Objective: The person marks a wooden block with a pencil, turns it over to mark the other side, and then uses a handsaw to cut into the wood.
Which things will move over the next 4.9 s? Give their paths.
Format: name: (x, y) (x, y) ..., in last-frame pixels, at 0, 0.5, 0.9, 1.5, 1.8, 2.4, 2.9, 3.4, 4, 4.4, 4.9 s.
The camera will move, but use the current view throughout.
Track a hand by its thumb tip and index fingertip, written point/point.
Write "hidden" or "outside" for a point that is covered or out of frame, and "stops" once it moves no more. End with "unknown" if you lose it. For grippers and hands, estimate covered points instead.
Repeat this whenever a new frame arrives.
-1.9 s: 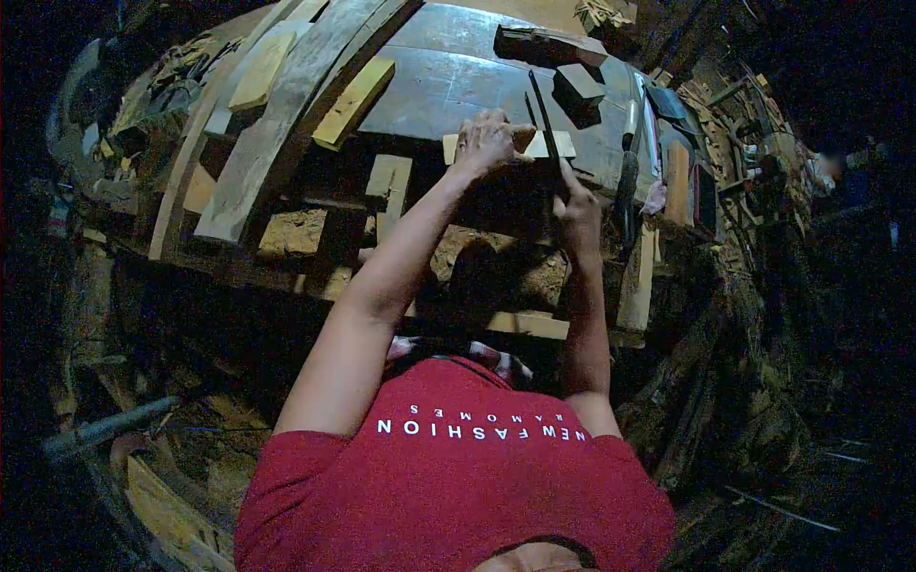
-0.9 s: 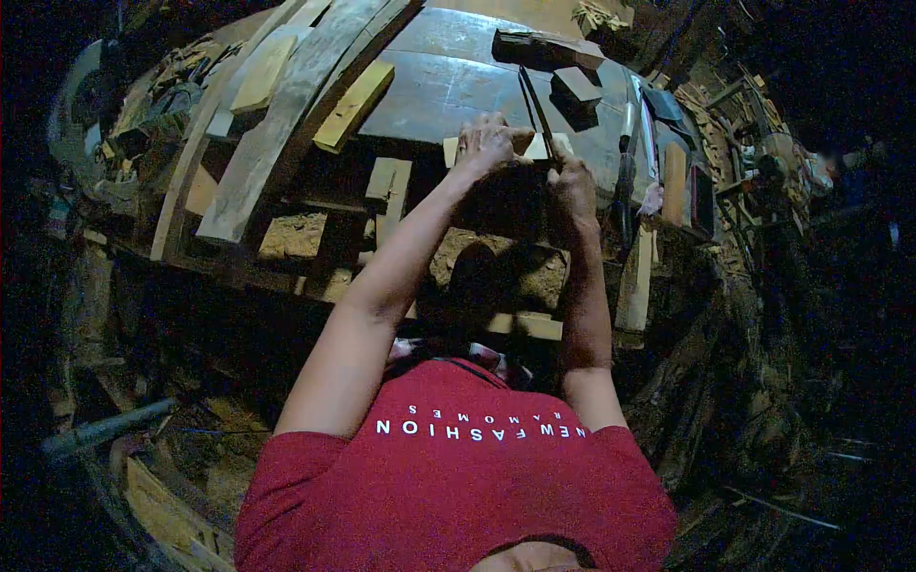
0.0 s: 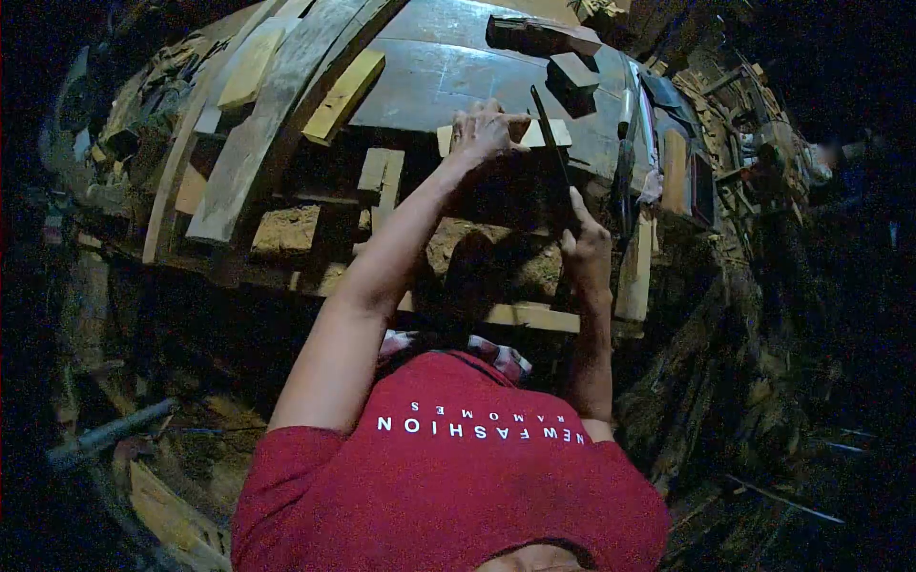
light rectangular wooden block: (505, 136) (507, 135) (507, 134) (507, 135) (507, 135) (507, 135) (508, 135) (508, 136) (513, 146) (514, 145) (486, 112)
handsaw with dark blade: (555, 160) (552, 146) (542, 115) (541, 111) (554, 150) (553, 145) (552, 139) (547, 121) (554, 129) (608, 130) (593, 201)
left hand: (518, 148)/(521, 117) (522, 152)/(525, 116) (521, 149)/(523, 116) (517, 144)/(518, 121) (521, 151)/(524, 119) (521, 149)/(524, 117) (522, 147)/(524, 118) (525, 152)/(529, 120) (527, 162)/(534, 132) (532, 164)/(534, 128) (489, 132)/(508, 106)
right hand: (569, 229)/(575, 185) (558, 210)/(568, 169) (558, 165)/(558, 132) (546, 156)/(556, 122) (562, 221)/(567, 181) (560, 214)/(569, 177) (564, 206)/(565, 164) (560, 176)/(561, 139) (556, 179)/(562, 144) (599, 194)/(610, 177) (584, 268)/(595, 243)

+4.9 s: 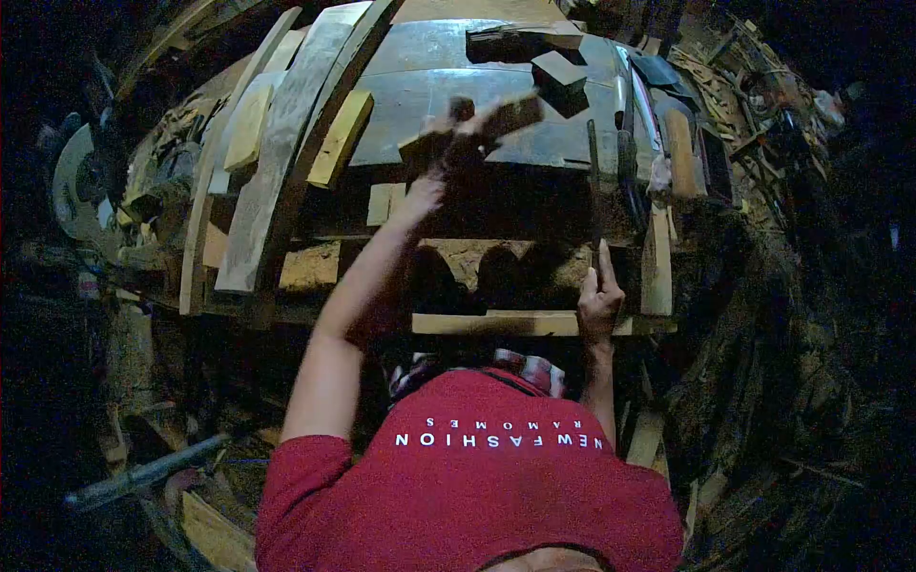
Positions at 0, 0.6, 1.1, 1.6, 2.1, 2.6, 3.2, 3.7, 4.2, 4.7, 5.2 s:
handsaw with dark blade: (597, 200) (586, 182) (530, 134) (498, 128) (498, 134) (497, 139) (487, 117) (489, 128) (495, 138) stops
left hand: (480, 150)/(492, 121) (483, 150)/(482, 119) (485, 155)/(480, 120) stops
right hand: (598, 271)/(605, 243) (588, 261)/(599, 226) (556, 221)/(557, 174) (520, 207)/(524, 153) (520, 213)/(519, 158) (526, 217)/(520, 165) (514, 166)/(509, 132) (519, 194)/(513, 147) (518, 210)/(517, 164) stops

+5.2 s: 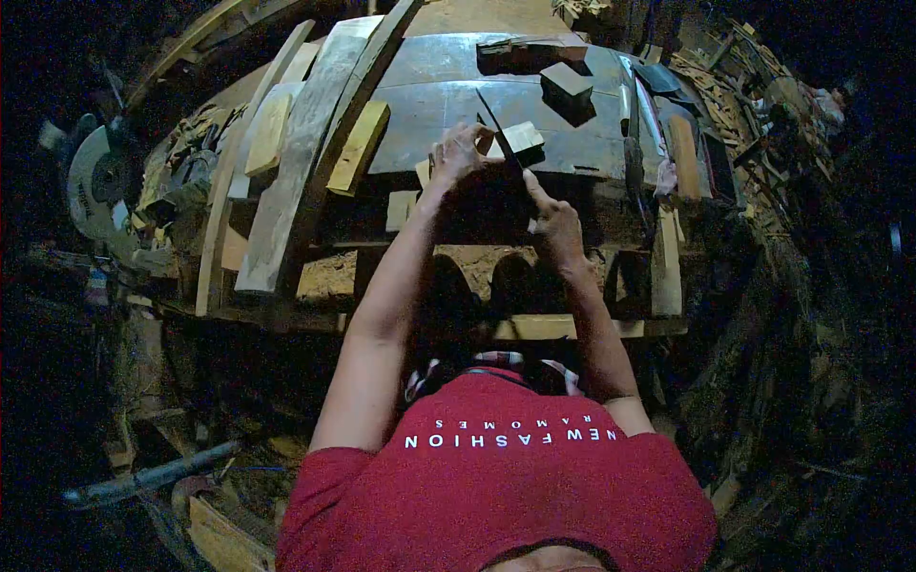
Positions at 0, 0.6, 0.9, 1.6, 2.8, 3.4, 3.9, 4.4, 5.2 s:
handsaw with dark blade: (510, 147) (508, 146) (497, 126) (511, 148) (501, 132) (499, 128) (498, 128) (498, 131) (508, 150)
right hand: (531, 222)/(530, 170) (534, 216)/(528, 168) (518, 179)/(515, 136) (533, 220)/(531, 171) (521, 184)/(515, 144) (518, 177)/(511, 135) (518, 178)/(508, 136) (517, 176)/(511, 139) (529, 211)/(528, 168)

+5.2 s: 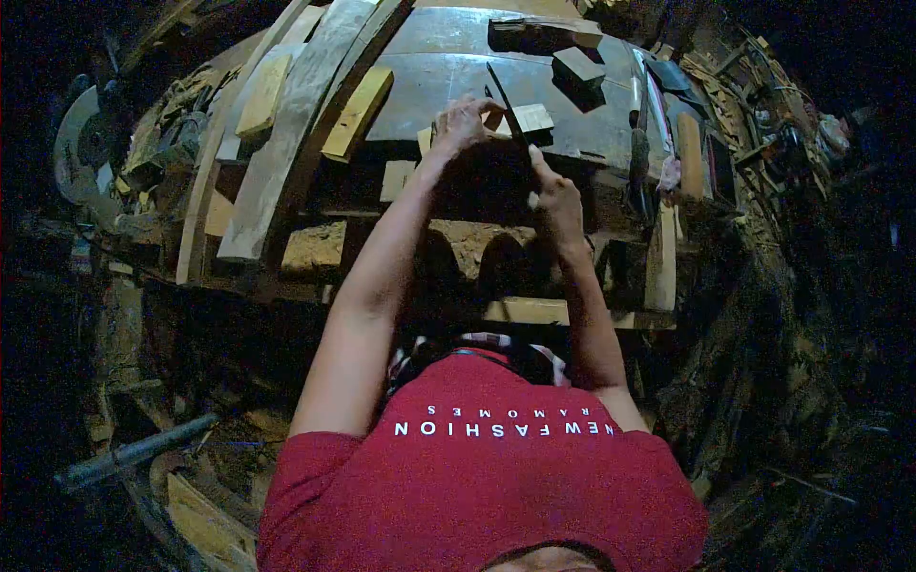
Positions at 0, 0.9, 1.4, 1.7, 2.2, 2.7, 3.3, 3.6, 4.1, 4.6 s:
handsaw with dark blade: (517, 127) (507, 99) (509, 104) (512, 109) (508, 105) (509, 106) (506, 100) (519, 129) stops
right hand: (532, 191)/(535, 147) (520, 151)/(522, 114) (529, 161)/(527, 121) (534, 171)/(530, 128) (530, 167)/(527, 124) (527, 168)/(528, 126) (523, 153)/(521, 111) (537, 199)/(541, 151) stops

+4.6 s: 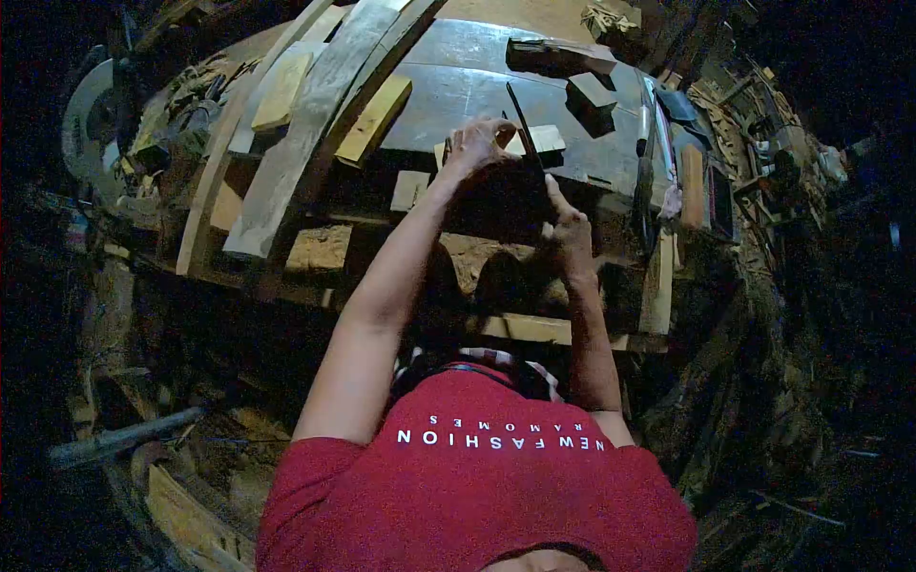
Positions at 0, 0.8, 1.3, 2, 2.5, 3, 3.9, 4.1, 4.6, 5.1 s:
handsaw with dark blade: (534, 150) (518, 118) (521, 121) (528, 136) (528, 138) (521, 120) (527, 145) (527, 144) (528, 135) (530, 135)
right hand: (548, 215)/(552, 169) (526, 169)/(531, 134) (532, 174)/(535, 136) (546, 208)/(543, 159) (537, 201)/(545, 157) (536, 182)/(538, 144) (536, 203)/(545, 161) (535, 204)/(545, 157) (541, 198)/(547, 160) (542, 194)/(554, 160)

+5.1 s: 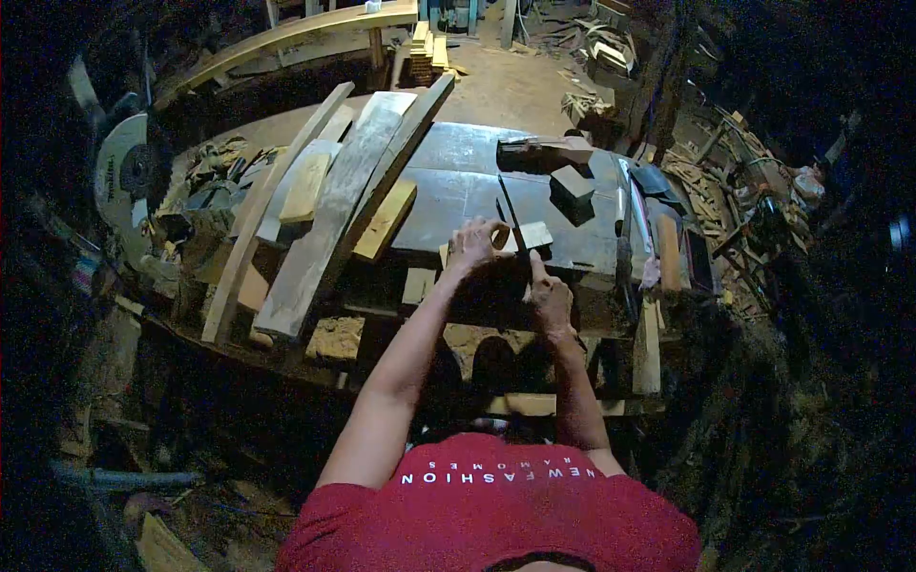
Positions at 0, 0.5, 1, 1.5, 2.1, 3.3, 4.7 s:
handsaw with dark blade: (520, 232) (516, 232) (517, 232) (517, 233) (537, 219) (519, 235) (514, 221)
right hand: (533, 282)/(541, 251) (532, 286)/(535, 248) (534, 285)/(537, 253) (535, 282)/(538, 249) (548, 275)/(557, 245) (536, 290)/(535, 247) (526, 262)/(524, 230)

